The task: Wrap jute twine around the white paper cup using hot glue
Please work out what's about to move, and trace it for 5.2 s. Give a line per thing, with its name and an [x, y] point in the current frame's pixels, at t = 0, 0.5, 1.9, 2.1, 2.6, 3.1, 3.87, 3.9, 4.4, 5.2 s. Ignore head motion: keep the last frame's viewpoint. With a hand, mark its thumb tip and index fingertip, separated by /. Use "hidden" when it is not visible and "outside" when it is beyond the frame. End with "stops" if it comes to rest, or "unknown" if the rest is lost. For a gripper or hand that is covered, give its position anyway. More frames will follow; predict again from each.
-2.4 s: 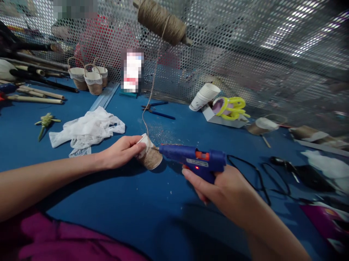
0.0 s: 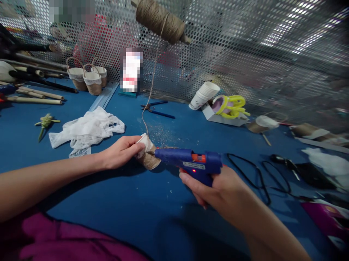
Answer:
twine-wrapped white paper cup: [148, 154] [148, 154] [147, 153] [148, 154] [148, 154] [148, 153] [154, 162] stops
blue hot glue gun: [194, 163] [194, 154] [191, 164] [197, 159] [193, 150] [194, 140] [186, 131] stops
jute twine strand: [147, 104] [147, 104] [147, 104] [147, 104] [147, 104] [147, 104] [147, 104] [147, 104] [166, 115] [167, 116]
left hand: [145, 144]/[147, 153] [144, 146]/[143, 155] [143, 146]/[144, 154] [142, 147]/[146, 155] [142, 148]/[141, 156] [143, 147]/[143, 154] [146, 161]/[144, 169] [147, 162]/[144, 170] [149, 152]/[149, 160] [151, 151]/[148, 160]
right hand: [179, 173]/[192, 186] [180, 163]/[193, 178] [177, 175]/[190, 190] [179, 169]/[200, 189] [180, 162]/[192, 180] [184, 147]/[184, 150] [161, 129]/[161, 144] [157, 129]/[155, 145] [173, 131]/[173, 134] [175, 132]/[176, 134]

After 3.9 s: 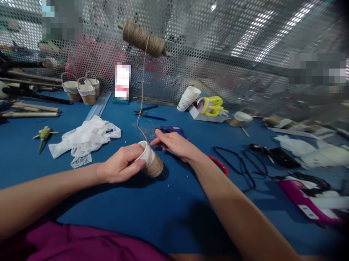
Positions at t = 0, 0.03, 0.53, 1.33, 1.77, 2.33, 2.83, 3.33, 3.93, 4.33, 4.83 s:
twine-wrapped white paper cup: [151, 160] [151, 160] [151, 162] [151, 163] [153, 164] [154, 165] [154, 164] [153, 160] [147, 145] [145, 141] [143, 143]
jute twine strand: [141, 110] [141, 110] [157, 119] [158, 119] [155, 121] [150, 122] [145, 121] [140, 120] [140, 111] stops
left hand: [144, 160]/[142, 168] [145, 161]/[143, 168] [146, 153]/[147, 160] [147, 151]/[146, 160] [146, 155]/[148, 164] [145, 158]/[145, 169] [143, 158]/[147, 169] [144, 150]/[149, 157] [145, 145]/[147, 140] [130, 127]/[136, 133] [137, 131]/[136, 140]
right hand: [154, 131]/[155, 144] [150, 132]/[150, 146] [164, 132]/[165, 134] [166, 133]/[167, 134] [162, 135]/[163, 137] [157, 139]/[158, 142] [152, 143]/[153, 147] [148, 143]/[149, 150] [155, 136]/[149, 137] [153, 139]/[153, 136] [146, 154]/[153, 138]

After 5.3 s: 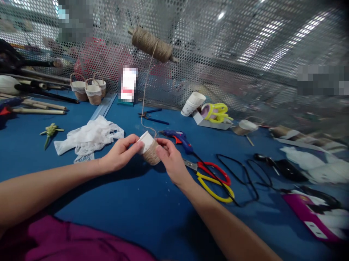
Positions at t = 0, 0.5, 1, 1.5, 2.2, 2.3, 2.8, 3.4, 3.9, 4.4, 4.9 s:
twine-wrapped white paper cup: [149, 149] [150, 153] [150, 151] [144, 147] [143, 145] [142, 146] [142, 142] [143, 140] [145, 139] [144, 142] [144, 143]
blue hot glue gun: [179, 137] [179, 137] [179, 137] [179, 137] [195, 132] stops
red and yellow scissors: [206, 175] [206, 175] [206, 175] [206, 175] [206, 175] [206, 175] [201, 172] [207, 149] [186, 154] [181, 157] [182, 161]
jute twine strand: [142, 110] [142, 110] [142, 110] [153, 114] [152, 101] stops
left hand: [142, 143]/[139, 151] [144, 148]/[141, 156] [143, 144]/[142, 133] [152, 155]/[152, 146] [150, 157]/[147, 144] [149, 157]/[147, 144] [148, 154]/[147, 142] [148, 146]/[148, 138] [149, 145]/[146, 142] [150, 149]/[147, 143] [151, 150]/[147, 145]
right hand: [156, 146]/[156, 141] [152, 149]/[153, 141] [155, 144]/[152, 141] [156, 146]/[154, 142] [197, 139]/[199, 136] [198, 140]/[200, 135] [212, 186]/[198, 165] [194, 148]/[185, 137] [173, 163]/[178, 145] [170, 165]/[175, 153] [170, 170]/[173, 153]

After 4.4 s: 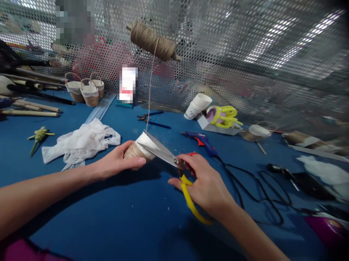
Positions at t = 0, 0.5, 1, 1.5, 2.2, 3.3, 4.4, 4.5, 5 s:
red and yellow scissors: [182, 170] [183, 175] [184, 178] stops
left hand: [146, 159]/[144, 151] [147, 160]/[144, 153] [147, 161]/[144, 151] [147, 160]/[144, 150] [147, 161]/[141, 146] [143, 148]/[143, 143] [144, 152]/[144, 149] [144, 151]/[143, 149] [138, 139]/[146, 149]
right hand: [170, 177]/[176, 163] [170, 182]/[173, 163] [170, 184]/[172, 167] [172, 183]/[172, 165] [171, 183]/[175, 165] [174, 178]/[177, 169] [173, 180]/[176, 171] [173, 179]/[176, 170] [170, 185]/[177, 168]

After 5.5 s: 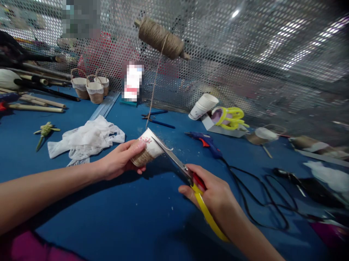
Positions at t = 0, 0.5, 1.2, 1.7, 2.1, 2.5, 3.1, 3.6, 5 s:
left hand: [147, 142]/[151, 151] [145, 139]/[148, 146] [144, 140]/[151, 147] [145, 139]/[148, 147] [145, 140]/[146, 147] [147, 145]/[148, 147] [146, 142]/[147, 144] [146, 144]/[153, 153] [146, 143]/[151, 153]
right hand: [178, 182]/[182, 172] [179, 183]/[182, 175] [176, 183]/[181, 170] [177, 183]/[182, 179] [173, 185]/[182, 173] [175, 183]/[181, 172] [177, 182]/[182, 174] [171, 190]/[181, 170] [173, 189]/[182, 172]

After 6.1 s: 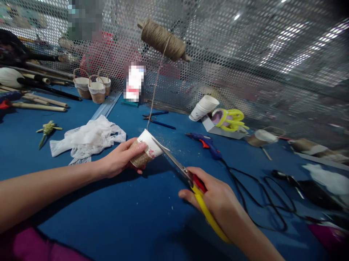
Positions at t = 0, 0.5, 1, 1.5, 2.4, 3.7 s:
left hand: [148, 144]/[149, 148] [150, 149]/[151, 148] [151, 150]/[150, 147] [151, 149]/[154, 152] [151, 151]/[151, 142] [150, 148]/[151, 146]
right hand: [175, 187]/[183, 180] [174, 185]/[180, 176] [178, 184]/[182, 181] [170, 194]/[179, 173] [177, 186]/[183, 183] [177, 186]/[181, 179]

